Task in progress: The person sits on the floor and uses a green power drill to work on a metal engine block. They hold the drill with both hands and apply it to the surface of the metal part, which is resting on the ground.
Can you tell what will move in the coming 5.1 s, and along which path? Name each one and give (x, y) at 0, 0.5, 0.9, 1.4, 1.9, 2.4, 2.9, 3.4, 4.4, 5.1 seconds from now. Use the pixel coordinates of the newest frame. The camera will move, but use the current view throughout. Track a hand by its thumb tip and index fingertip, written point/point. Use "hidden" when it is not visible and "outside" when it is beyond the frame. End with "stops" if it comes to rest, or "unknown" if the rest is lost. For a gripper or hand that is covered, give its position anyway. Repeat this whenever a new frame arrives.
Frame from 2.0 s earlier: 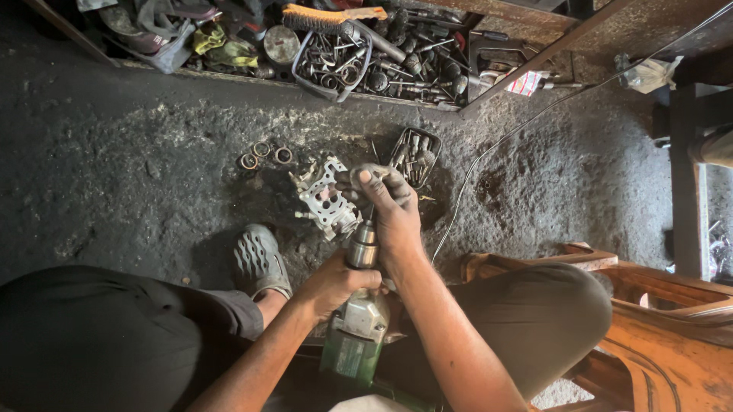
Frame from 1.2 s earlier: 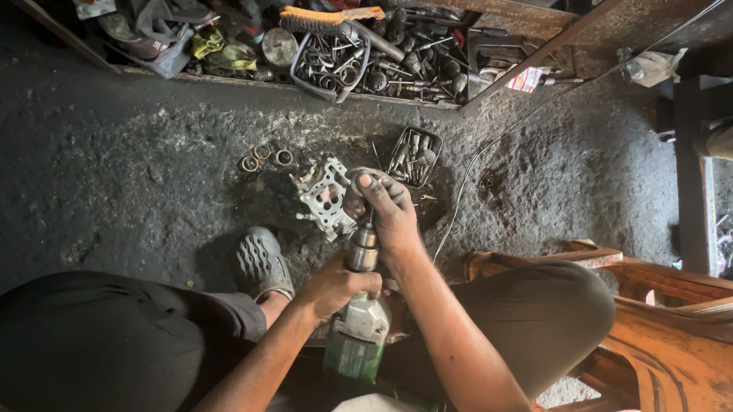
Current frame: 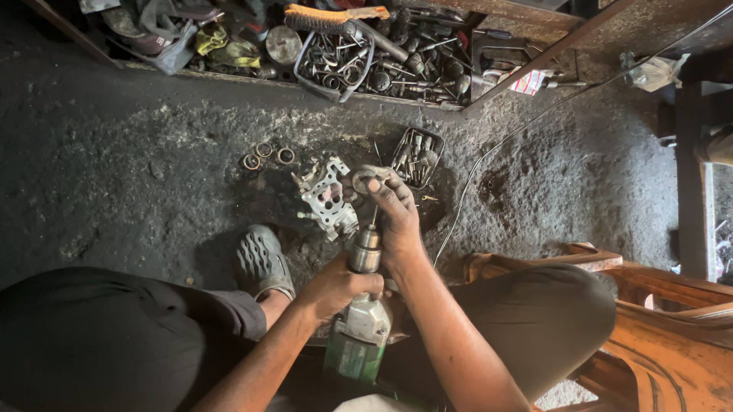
right hand: (374, 183)/(364, 169) (374, 178)/(361, 179) (356, 181)/(352, 184) (364, 177)/(357, 184) (367, 175)/(357, 181) (367, 178)/(355, 166) (373, 178)/(360, 172) (356, 179)/(351, 179) (369, 179)/(359, 194) (380, 184)/(357, 185)

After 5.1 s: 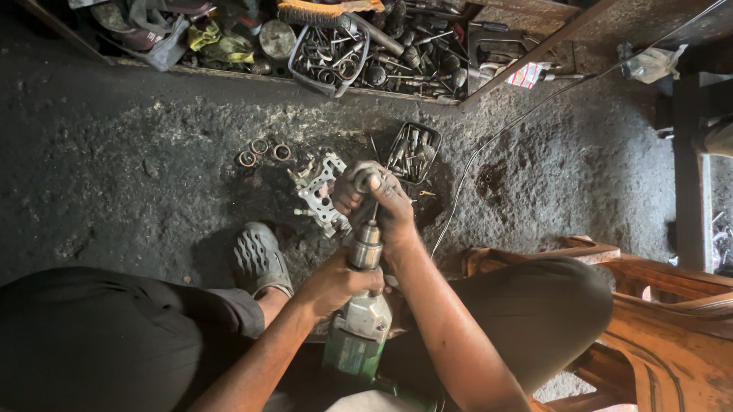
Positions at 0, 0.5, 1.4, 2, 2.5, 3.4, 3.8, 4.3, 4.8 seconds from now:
right hand: (376, 180)/(354, 181) (375, 188)/(353, 183) (367, 178)/(350, 185) (369, 183)/(348, 189) (366, 183)/(344, 185) (359, 171)/(352, 197) (360, 166)/(349, 191) (362, 169)/(351, 192) (361, 169)/(352, 187)

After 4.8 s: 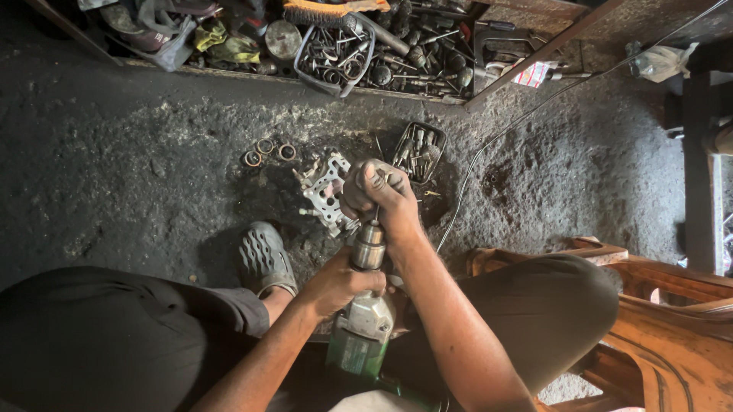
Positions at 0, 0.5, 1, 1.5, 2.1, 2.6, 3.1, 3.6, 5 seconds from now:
metal engine valve: (377, 211) (371, 210) (372, 211) (373, 211) (372, 210) (372, 204) (374, 190) hidden (392, 221)
left hand: (382, 282)/(384, 276) (377, 278)/(379, 275) (377, 279)/(381, 273) (378, 278)/(386, 271) (377, 278)/(384, 273) (376, 278)/(380, 275) (376, 279)/(385, 273) (376, 279)/(385, 273) (385, 316)/(399, 294)
right hand: (366, 169)/(357, 187) (362, 175)/(352, 181) (365, 170)/(352, 181) (362, 167)/(354, 182) (359, 170)/(353, 175) (356, 169)/(351, 165) (359, 181)/(362, 162) (363, 176)/(369, 151) (412, 182)/(400, 184)

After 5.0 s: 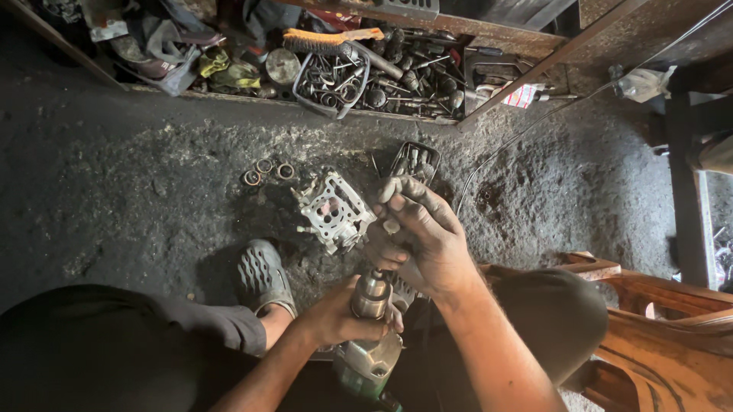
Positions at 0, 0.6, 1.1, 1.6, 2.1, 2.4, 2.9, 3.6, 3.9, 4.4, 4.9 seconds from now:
right hand: (405, 200)/(394, 202) (406, 202)/(393, 203) (407, 198)/(397, 202) (411, 201)/(402, 205) (413, 206)/(402, 210) (416, 203)/(404, 210) (406, 188)/(382, 192) (403, 202)/(399, 199) (403, 206)/(402, 203) (400, 218)/(396, 219) (395, 214)/(393, 220)

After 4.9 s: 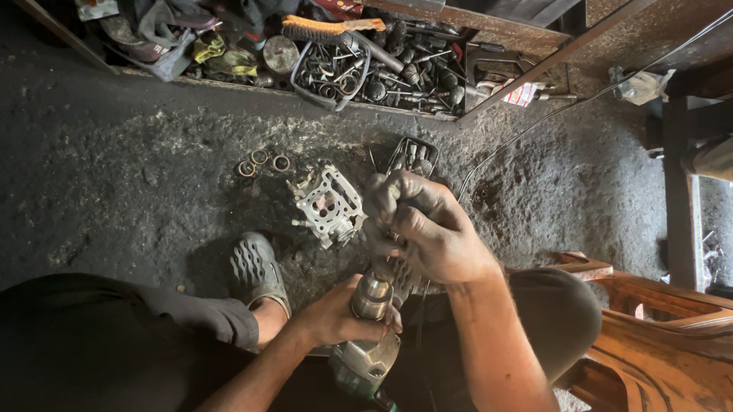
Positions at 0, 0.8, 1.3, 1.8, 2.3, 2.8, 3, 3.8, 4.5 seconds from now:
left hand: (382, 337)/(397, 309) (381, 337)/(397, 311) (375, 338)/(397, 310) (379, 339)/(393, 315) (378, 338)/(390, 314) (379, 337)/(393, 310) (379, 337)/(395, 308) (381, 339)/(395, 312) (384, 341)/(396, 329)
right hand: (395, 211)/(391, 216) (395, 214)/(391, 219) (414, 187)/(403, 187) (424, 186)/(398, 197) (425, 192)/(401, 200) (424, 197)/(401, 215) (432, 196)/(407, 209) (423, 222)/(405, 207) (427, 220)/(410, 216)

